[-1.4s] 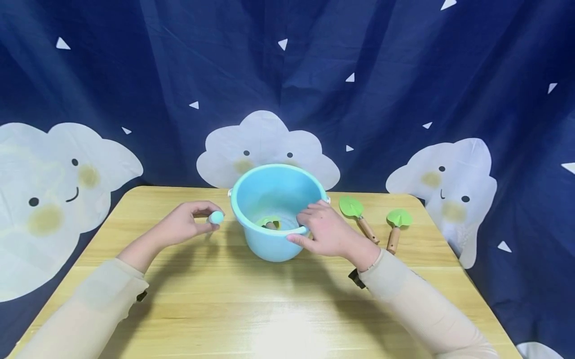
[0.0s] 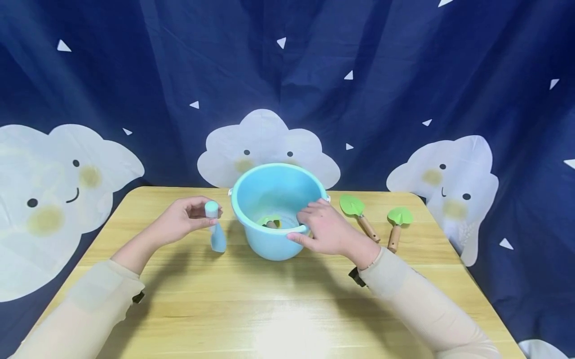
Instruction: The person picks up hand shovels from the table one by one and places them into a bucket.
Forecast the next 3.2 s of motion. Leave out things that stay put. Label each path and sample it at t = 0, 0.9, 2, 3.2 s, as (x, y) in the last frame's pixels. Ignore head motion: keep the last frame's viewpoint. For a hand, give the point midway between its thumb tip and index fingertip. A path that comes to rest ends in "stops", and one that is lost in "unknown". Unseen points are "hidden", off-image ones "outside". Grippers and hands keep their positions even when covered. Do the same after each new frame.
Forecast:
light blue toy shovel: (216, 226) (212, 216) (206, 190) (233, 168)
left hand: (214, 217) (207, 199) (204, 163) (231, 142)

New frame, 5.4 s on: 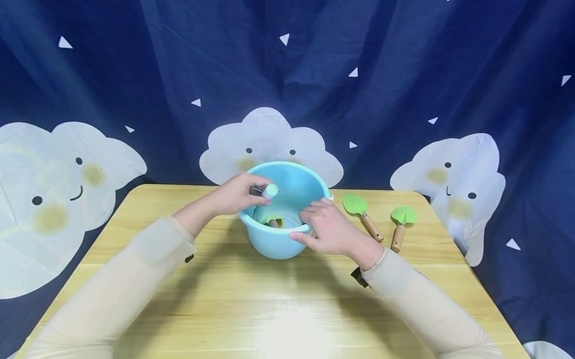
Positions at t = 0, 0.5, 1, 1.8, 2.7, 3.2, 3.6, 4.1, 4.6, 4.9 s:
light blue toy shovel: (264, 195) (269, 200) (273, 210) (282, 220) (284, 221) (285, 222) (285, 221) (286, 220) stops
left hand: (271, 198) (275, 206) (274, 218) (281, 226) (285, 226) (286, 226) (288, 226) (288, 223) (288, 219) (288, 212)

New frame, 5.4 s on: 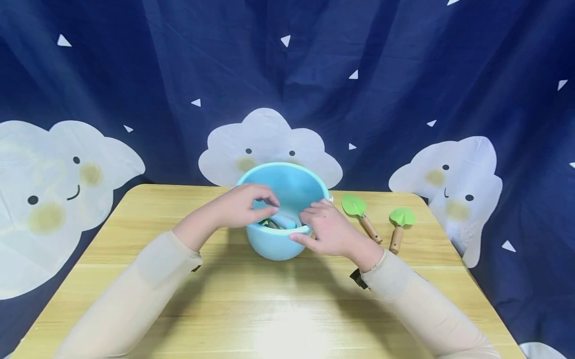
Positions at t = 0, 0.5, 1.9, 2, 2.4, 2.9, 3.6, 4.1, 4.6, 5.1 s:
left hand: (276, 211) (269, 228) (272, 236) stops
right hand: (298, 235) (298, 236) (298, 236) (298, 237) (296, 237) (297, 237) (298, 237) (299, 233) (302, 226) (309, 217)

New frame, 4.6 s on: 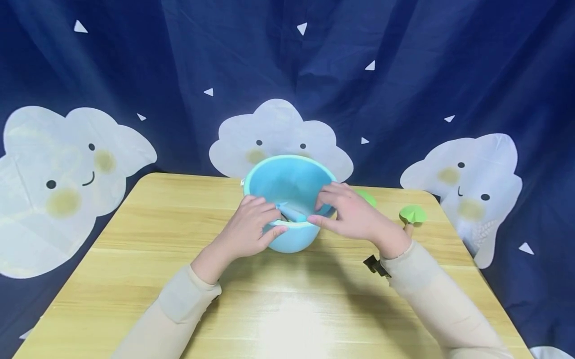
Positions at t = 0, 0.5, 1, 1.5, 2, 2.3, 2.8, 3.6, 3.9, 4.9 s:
right hand: (313, 218) (320, 210) (339, 202) (362, 206) (375, 210) (380, 214) (389, 222) (401, 238) (400, 243) (403, 242)

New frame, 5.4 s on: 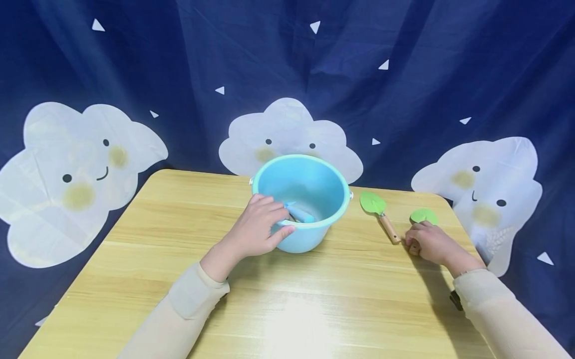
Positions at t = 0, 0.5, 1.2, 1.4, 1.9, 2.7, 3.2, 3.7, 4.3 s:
green shovel with wooden handle: (420, 228) (420, 230) (417, 231) (417, 233) (413, 241) (410, 241) (406, 239) (406, 234) (408, 230)
right hand: (412, 246) (415, 246) (411, 245) (411, 245) (411, 246) (406, 247) (401, 243) (398, 237) (397, 225)

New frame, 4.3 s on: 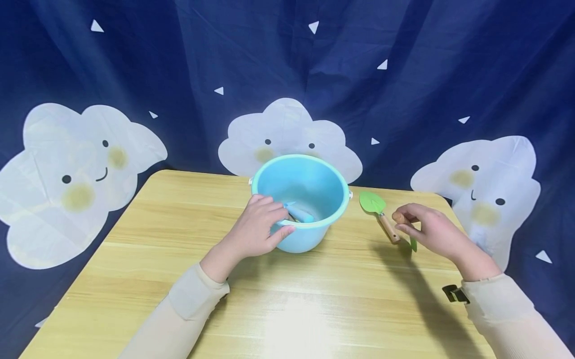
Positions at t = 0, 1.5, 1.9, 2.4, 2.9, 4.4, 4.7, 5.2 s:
green shovel with wooden handle: (407, 229) (397, 228) (394, 228) (394, 222) (394, 216) (392, 199) (391, 194) (390, 187)
right hand: (397, 225) (392, 216) (391, 216) (393, 211) (394, 204) (398, 187) (398, 183) (402, 173)

